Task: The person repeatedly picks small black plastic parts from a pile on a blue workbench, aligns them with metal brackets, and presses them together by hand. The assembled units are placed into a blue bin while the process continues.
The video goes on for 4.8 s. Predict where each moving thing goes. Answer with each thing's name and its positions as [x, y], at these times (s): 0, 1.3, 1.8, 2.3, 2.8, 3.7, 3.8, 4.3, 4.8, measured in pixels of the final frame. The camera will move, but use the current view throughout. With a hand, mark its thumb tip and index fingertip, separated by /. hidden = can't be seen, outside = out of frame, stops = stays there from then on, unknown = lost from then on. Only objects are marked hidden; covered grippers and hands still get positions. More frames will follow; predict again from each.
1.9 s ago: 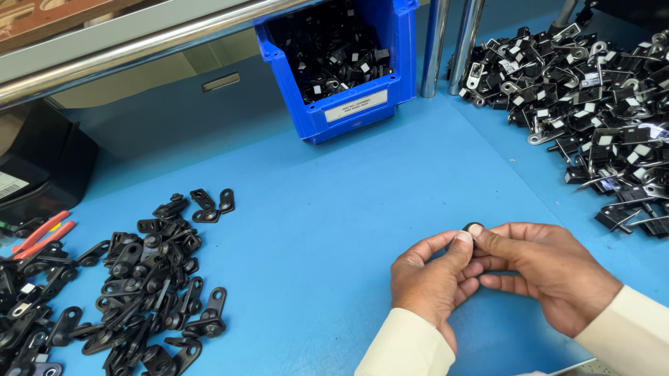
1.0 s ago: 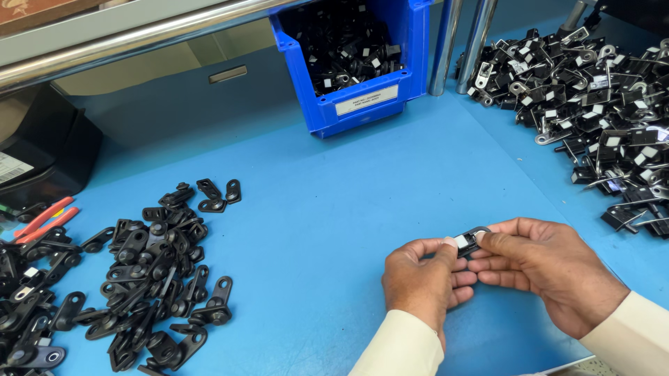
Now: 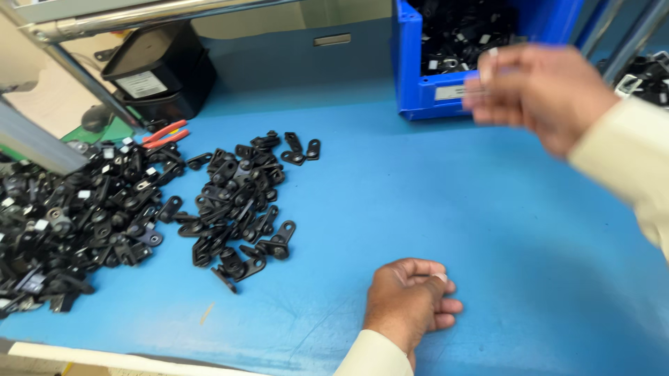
black oblong rubber cover: hidden [465, 256] [465, 264] [489, 264] [527, 284] [527, 282] [526, 281] [522, 279] [518, 276]
black switch with metal bracket: hidden outside outside [595, 270] [553, 271] [541, 282] [540, 281] [532, 282] [528, 276]
left hand: [433, 279]/[438, 273] [452, 259]/[455, 240] [457, 259]/[451, 246] [474, 257]/[469, 249] [505, 266]/[499, 274] [516, 275]/[516, 287] [516, 274]/[515, 286] [525, 296]/[515, 293] [530, 291]/[526, 268]
right hand: [490, 90]/[486, 84] outside outside [588, 278]/[595, 259] [567, 288]/[568, 264] [544, 298]/[559, 275] [542, 297]/[557, 275] [537, 297]/[537, 275] [550, 278]/[540, 272]

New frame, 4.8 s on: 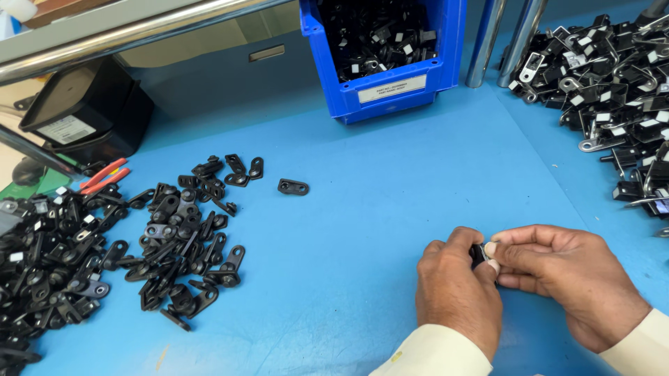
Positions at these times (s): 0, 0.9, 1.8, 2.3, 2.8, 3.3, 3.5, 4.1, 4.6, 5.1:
black oblong rubber cover: [476, 255] [466, 251] [474, 253] [483, 259] [472, 268] [471, 250] [472, 250] [468, 243] [476, 242] [485, 244]
black switch with metal bracket: [484, 253] [476, 252] [479, 254] [486, 260] [476, 269] [472, 247] [475, 247] [467, 242] [477, 243] [486, 244]
left hand: [484, 268]/[479, 247] [483, 266]/[456, 251] [478, 268]/[467, 237] [495, 278]/[483, 245] [477, 283]/[473, 254] [476, 264]/[458, 233] [481, 262]/[464, 233] [478, 247]/[451, 231] [487, 249]/[457, 226] [485, 230]/[475, 228]
right hand: [505, 250]/[496, 246] [491, 246]/[486, 243] [506, 241]/[499, 260] [502, 255]/[501, 272] [504, 262]/[495, 270] [502, 265]/[494, 272] [495, 259]/[484, 268] [505, 269]/[500, 251] [506, 253]/[496, 259] [511, 243]/[495, 254]

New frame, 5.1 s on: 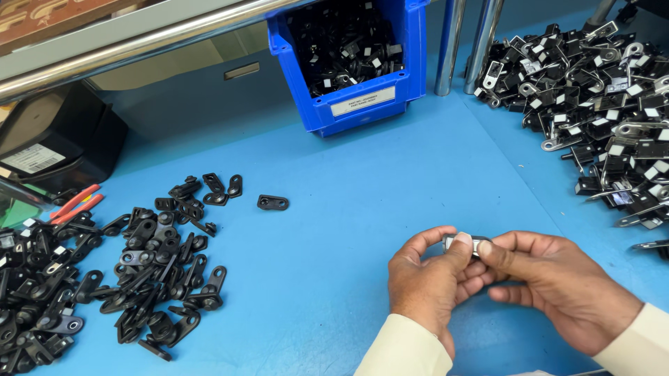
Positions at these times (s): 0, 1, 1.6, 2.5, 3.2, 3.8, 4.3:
black oblong rubber cover: [466, 245] [458, 238] [472, 249] [452, 258] hidden hidden hidden
black switch with metal bracket: [467, 245] [463, 237] [470, 249] [449, 251] hidden hidden hidden
black oblong rubber cover: [273, 203] [273, 203] [273, 203] [273, 203] [273, 203] [378, 245] [416, 265]
left hand: [464, 232]/[455, 231] [458, 234]/[441, 233] [446, 245]/[444, 249] [442, 280]/[426, 261] [268, 201]/[254, 199] [372, 238]/[369, 221] [412, 260]/[412, 255]
right hand: [491, 242]/[478, 255] [478, 242]/[472, 252] [499, 245]/[487, 244] [456, 220]/[448, 225] [526, 253]/[517, 246] [558, 103]/[561, 100] [568, 117]/[563, 116]

